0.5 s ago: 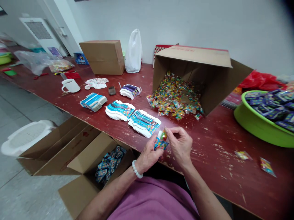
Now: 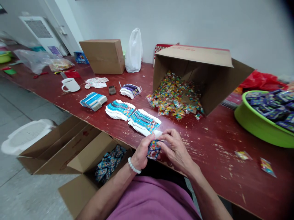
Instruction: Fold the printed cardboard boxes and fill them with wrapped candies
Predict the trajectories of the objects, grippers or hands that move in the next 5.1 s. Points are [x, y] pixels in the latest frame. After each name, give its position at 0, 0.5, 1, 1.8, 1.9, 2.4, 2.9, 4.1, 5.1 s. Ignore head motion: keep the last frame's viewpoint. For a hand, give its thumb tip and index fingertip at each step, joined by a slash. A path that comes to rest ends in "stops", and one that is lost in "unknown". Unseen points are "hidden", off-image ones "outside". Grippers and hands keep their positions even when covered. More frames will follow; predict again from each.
blue printed candy box: [154, 149] [152, 148] [151, 149] [149, 150] [149, 150] [145, 147] hidden hidden hidden
blue printed candy box: [153, 126] [153, 126] [153, 126] [153, 126] [153, 126] [153, 126] [153, 126] [150, 146] [152, 146]
left hand: [154, 134]/[160, 137] [153, 134]/[157, 132] [153, 133]/[160, 133] [151, 137]/[158, 134] [150, 136]/[156, 133] [145, 133]/[149, 133] unknown
right hand: [159, 142]/[158, 138] [158, 140]/[159, 141] [159, 141]/[158, 142] [151, 147]/[151, 143] [147, 154]/[149, 141] [145, 153]/[143, 135] [153, 128]/[159, 117] [155, 141]/[150, 133] [158, 135]/[156, 134]

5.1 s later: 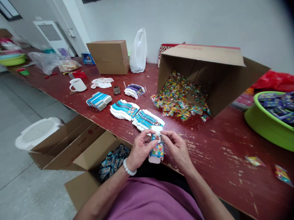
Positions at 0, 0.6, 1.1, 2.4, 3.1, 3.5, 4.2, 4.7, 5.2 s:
blue printed candy box: [156, 147] [156, 150] [154, 149] [154, 145] [159, 144] [159, 139] [159, 150] [156, 150] [156, 152]
colorful wrapped candy: hidden hidden hidden hidden [186, 119] [170, 137] hidden hidden hidden
left hand: [159, 141]/[156, 134] [158, 141]/[155, 135] [152, 132]/[162, 135] [152, 131]/[156, 131] [156, 138]/[151, 132] [157, 142]/[154, 131] [162, 154]/[165, 139] [154, 136]/[163, 137] [156, 137]/[164, 142]
right hand: [163, 136]/[161, 134] [162, 137]/[162, 137] [161, 140]/[160, 143] [182, 115]/[184, 108] [190, 119]/[188, 118] [171, 138]/[169, 136] [169, 139]/[166, 137] [164, 145]/[161, 142] [163, 144]/[162, 143]

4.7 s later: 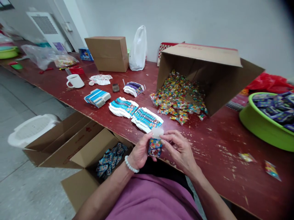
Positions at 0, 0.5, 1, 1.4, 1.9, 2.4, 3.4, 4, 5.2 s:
blue printed candy box: [155, 145] [155, 148] [156, 148] [159, 147] [156, 144] [151, 143] [140, 156] [137, 163] [164, 150]
left hand: [154, 132]/[162, 134] [155, 134]/[162, 139] [157, 134]/[163, 138] [162, 138]/[163, 139] [162, 139]/[162, 135] [148, 127]/[158, 131] [139, 137]/[152, 135] [133, 140]/[150, 137] [167, 130]/[174, 131]
right hand: [163, 141]/[160, 139] [162, 140]/[161, 139] [162, 138]/[162, 138] [166, 138]/[163, 139] [163, 140]/[164, 137] [157, 135]/[156, 136] [144, 149]/[149, 141] [139, 157]/[145, 155] [169, 144]/[168, 142]

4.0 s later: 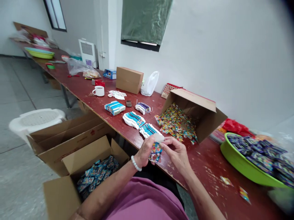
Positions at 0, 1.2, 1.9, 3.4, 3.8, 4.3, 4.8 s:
blue printed candy box: [156, 151] [171, 150] [163, 148] hidden hidden hidden hidden
blue printed candy box: [160, 136] [160, 136] [160, 136] [174, 145] [173, 143] [174, 143] [171, 149]
left hand: [156, 136]/[163, 139] [174, 137]/[177, 141] [166, 138]/[165, 139] [178, 141]/[182, 151] [182, 145]/[180, 152] [177, 145]/[173, 138] [173, 144]/[171, 139]
right hand: [160, 145]/[163, 146] [175, 145]/[174, 144] [160, 154]/[162, 138] [181, 136]/[177, 135] [179, 139]/[176, 134] [178, 138]/[175, 138] [176, 139]/[174, 139]

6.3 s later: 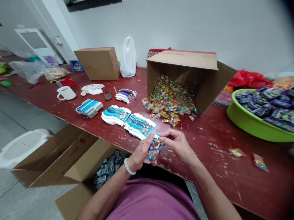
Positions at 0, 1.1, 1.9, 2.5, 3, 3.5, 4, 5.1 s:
blue printed candy box: [154, 149] [156, 151] [156, 154] [153, 150] [145, 147] [150, 139] [155, 148] [149, 150]
colorful wrapped candy: hidden hidden hidden hidden [178, 119] [165, 132] [159, 134] hidden
left hand: [152, 134]/[164, 144] [157, 137]/[164, 139] [158, 140]/[165, 139] [158, 141]/[159, 135] [149, 145]/[147, 134] [151, 144]/[148, 133] [159, 157]/[161, 138] [147, 135]/[153, 133]
right hand: [159, 138]/[160, 139] [162, 141]/[161, 144] [165, 144]/[160, 146] [162, 137]/[158, 133] [174, 118]/[176, 115] [168, 128]/[170, 127] [163, 131]/[165, 131] [154, 141]/[153, 140]

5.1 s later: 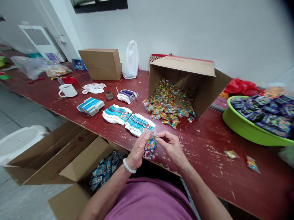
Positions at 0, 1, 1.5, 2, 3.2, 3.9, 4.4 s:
blue printed candy box: [150, 147] [147, 149] [143, 145] [103, 151] hidden hidden hidden
blue printed candy box: [147, 128] [147, 128] [147, 128] [148, 130] [144, 144] [150, 140] [151, 149]
left hand: [149, 133]/[154, 132] [150, 135]/[155, 135] [143, 131]/[146, 131] [103, 144]/[100, 143] [154, 152]/[154, 155] [154, 142]/[143, 127] [151, 140]/[150, 139]
right hand: [155, 138]/[154, 137] [153, 143]/[151, 144] [143, 153]/[142, 134] [147, 130]/[152, 122] [147, 144]/[144, 131] [156, 134]/[159, 125] [154, 137]/[156, 139]

